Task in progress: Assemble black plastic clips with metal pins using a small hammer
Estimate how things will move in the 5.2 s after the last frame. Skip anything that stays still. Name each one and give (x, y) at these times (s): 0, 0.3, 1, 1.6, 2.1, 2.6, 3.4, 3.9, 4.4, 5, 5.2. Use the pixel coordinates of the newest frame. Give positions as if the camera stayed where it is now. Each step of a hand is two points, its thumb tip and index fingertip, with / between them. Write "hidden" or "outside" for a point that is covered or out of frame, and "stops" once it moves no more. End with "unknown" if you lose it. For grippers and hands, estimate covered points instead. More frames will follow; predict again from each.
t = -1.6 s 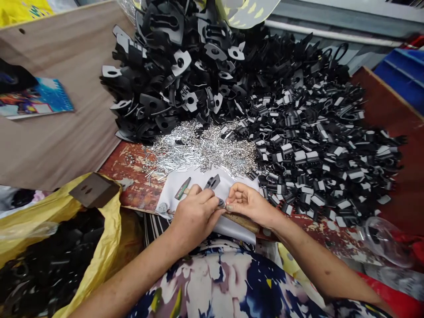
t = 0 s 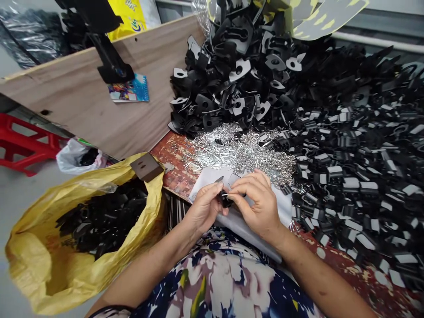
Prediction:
small wooden-handled hammer: hidden hidden (235, 204) (229, 211) (235, 208) (250, 214) stops
black plastic clip plate with hole: (228, 195) (230, 188) (197, 219) (206, 218) (203, 212) hidden hidden hidden hidden hidden hidden
black plastic clip plate with hole: hidden hidden hidden hidden hidden hidden (230, 175) (226, 194) (227, 201) stops
small black toothed clip piece: hidden hidden hidden hidden hidden hidden hidden (279, 146) (277, 155) (266, 170) (260, 169)
left hand: (226, 184)/(229, 192) (226, 186)/(228, 193) (194, 206)/(195, 204) (200, 202)/(208, 208) (195, 201)/(202, 203) (140, 208)/(139, 211) (226, 183)/(224, 175) (224, 200)/(224, 198) (222, 202)/(220, 211) stops
right hand: (232, 191)/(231, 198) (230, 201)/(224, 204) (238, 211)/(239, 207) (251, 222)/(240, 205) (245, 218)/(236, 202) (255, 144)/(248, 139) (235, 184)/(229, 183) (289, 145)/(277, 139) (277, 159)/(268, 149) (270, 170)/(267, 167) (260, 170)/(259, 163)

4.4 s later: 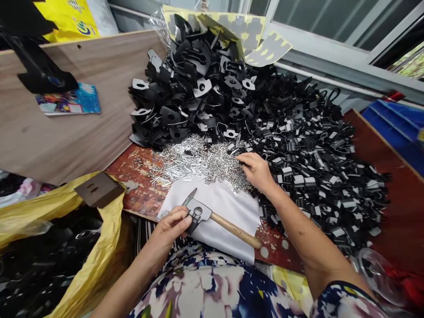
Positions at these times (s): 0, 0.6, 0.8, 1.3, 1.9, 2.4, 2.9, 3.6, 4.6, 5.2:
black plastic clip plate with hole: (197, 214) (198, 212) (197, 212) (198, 210) (193, 205) (193, 198) (186, 195) hidden (196, 225) (196, 225)
small black toothed clip piece: (241, 162) (234, 176) (229, 176) (240, 171) (227, 193) (230, 187) (228, 198) (226, 196) (225, 192) (228, 179)
small black toothed clip piece: hidden hidden hidden hidden hidden hidden (219, 198) (211, 187) (199, 186) (216, 176)
left hand: (192, 217)/(190, 226) (191, 218)/(191, 224) (192, 218)/(192, 224) (190, 216)/(190, 223) (184, 210)/(185, 215) (184, 201)/(183, 192) (218, 199)/(220, 202) (205, 192)/(203, 196) (199, 186)/(190, 188) (217, 176)/(212, 177)
right hand: (242, 166)/(233, 157) (237, 176)/(235, 174) (228, 177)/(228, 170) (235, 171)/(236, 170) (236, 203)/(226, 202) (230, 189)/(233, 186) (226, 202)/(231, 202) (227, 197)/(229, 198) (225, 190)/(223, 182) (217, 183)/(220, 177)

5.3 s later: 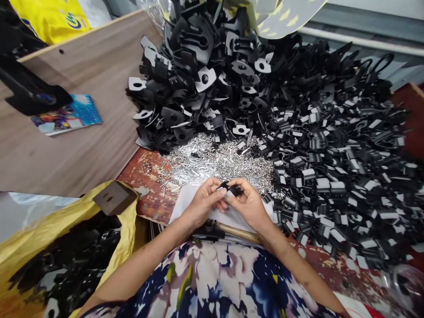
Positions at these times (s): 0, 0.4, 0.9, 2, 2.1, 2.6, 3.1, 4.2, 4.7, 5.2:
black plastic clip plate with hole: (209, 231) (209, 231) (209, 231) (220, 203) (232, 215) (229, 221) (197, 218) (201, 218) (206, 214) (195, 217)
small black toothed clip piece: (236, 190) (248, 196) (249, 209) (260, 215) (250, 218) (229, 238) (194, 238) (198, 233) hidden hidden
small metal pin: hidden hidden hidden hidden hidden hidden hidden (224, 196) (200, 233) (192, 235)
left hand: (227, 190)/(221, 188) (224, 194)/(221, 187) (196, 223)/(208, 217) (226, 219)/(222, 223) (233, 234)/(228, 235) (230, 242)/(232, 239) (196, 236)/(196, 235) (203, 235)/(201, 236) (205, 234)/(199, 244) (195, 235)/(186, 247)
right hand: (226, 197)/(229, 187) (241, 205)/(242, 190) (245, 215)/(245, 203) (258, 220)/(250, 213) (253, 222)/(243, 217) (235, 232)/(221, 225) (226, 198)/(210, 196) (224, 198)/(224, 202) (213, 242)/(198, 243) (203, 238)/(189, 234)

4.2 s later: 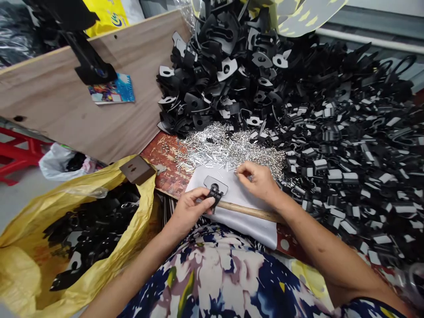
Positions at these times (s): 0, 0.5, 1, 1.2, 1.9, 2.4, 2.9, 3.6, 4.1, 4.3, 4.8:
small wooden-handled hammer: (244, 209) (244, 209) (244, 209) (244, 209) (244, 209) (244, 209) hidden hidden hidden (227, 209) (248, 207)
black plastic clip plate with hole: (214, 191) (218, 188) (207, 189) (206, 189) (197, 187) (196, 184) (200, 185) (201, 182) (195, 192) (187, 208) (202, 212)
small metal pin: (237, 173) (216, 195) (208, 198) (207, 198) hidden hidden hidden hidden hidden hidden hidden
left hand: (218, 199)/(215, 202) (219, 200)/(212, 210) (210, 201)/(201, 210) (208, 202)/(200, 208) (191, 192)/(186, 202) (186, 183)/(191, 192) (192, 184)/(196, 190) (195, 183)/(195, 191) (200, 199)/(190, 193) (184, 201)/(183, 196) (200, 205)/(208, 204)
right hand: (237, 175)/(236, 178) (227, 205)/(215, 201) (217, 202)/(206, 196) (217, 204)/(201, 197) (220, 175)/(216, 179) (218, 185)/(206, 182) (202, 193)/(194, 198) (199, 196)/(191, 196) (202, 196)/(194, 195) (220, 203)/(218, 197) (254, 218)/(245, 202)

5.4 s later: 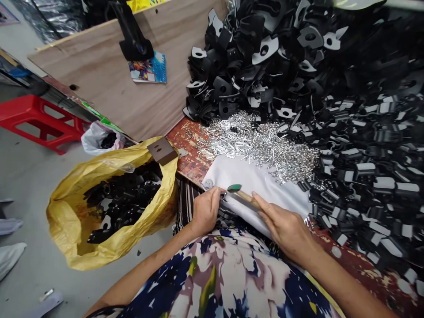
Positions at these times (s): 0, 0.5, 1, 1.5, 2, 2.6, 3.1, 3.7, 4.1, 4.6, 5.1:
small wooden-handled hammer: (255, 204) (272, 194) (301, 206) stops
black plastic clip plate with hole: (222, 201) (211, 210) hidden hidden hidden hidden hidden hidden hidden hidden hidden
black plastic clip plate with hole: (286, 113) (286, 113) (286, 113) (247, 199) (239, 198) (232, 197) (252, 203) (258, 195) (248, 186) (255, 202) (234, 181)
small black toothed clip piece: hidden hidden hidden hidden (322, 181) (291, 196) (306, 196) (276, 203) (257, 196) hidden hidden
left hand: (218, 190)/(227, 195) (200, 190)/(202, 186) (190, 187)/(193, 191) (261, 192)/(259, 194) (246, 193)/(246, 194) (236, 191)/(236, 191) (266, 211)/(258, 212) (282, 206)/(277, 208) (261, 200)/(257, 201) (267, 219)/(261, 225) (248, 199)/(237, 208)
right hand: (268, 214)/(259, 192) (268, 204)/(259, 192) (306, 109)/(305, 119) (279, 205)/(268, 199) (325, 186)/(320, 174) (302, 195)/(290, 192) (308, 199)/(300, 196) (281, 207)/(271, 198) (287, 181)/(284, 182) (272, 231)/(271, 210) (280, 183)/(272, 184)

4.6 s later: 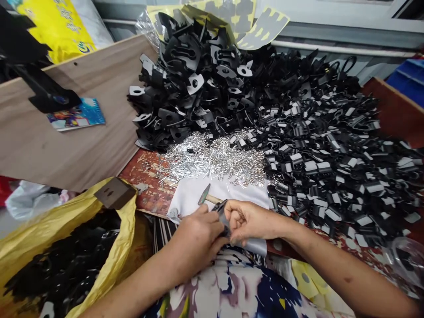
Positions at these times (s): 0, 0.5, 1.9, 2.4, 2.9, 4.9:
small wooden-handled hammer: (216, 201) (216, 201) hidden hidden (228, 210) (231, 215)
black plastic clip plate with hole: (223, 216) (198, 202) (204, 194) (203, 194) hidden hidden
left hand: (226, 233)/(222, 242) (205, 220)/(195, 233) (191, 198)/(196, 205) (194, 201)/(193, 210) unknown
right hand: (230, 244)/(230, 222) (235, 192)/(229, 195) (200, 205)/(194, 208) (197, 210)/(196, 219) (228, 214)/(230, 211) (224, 133)/(226, 132)

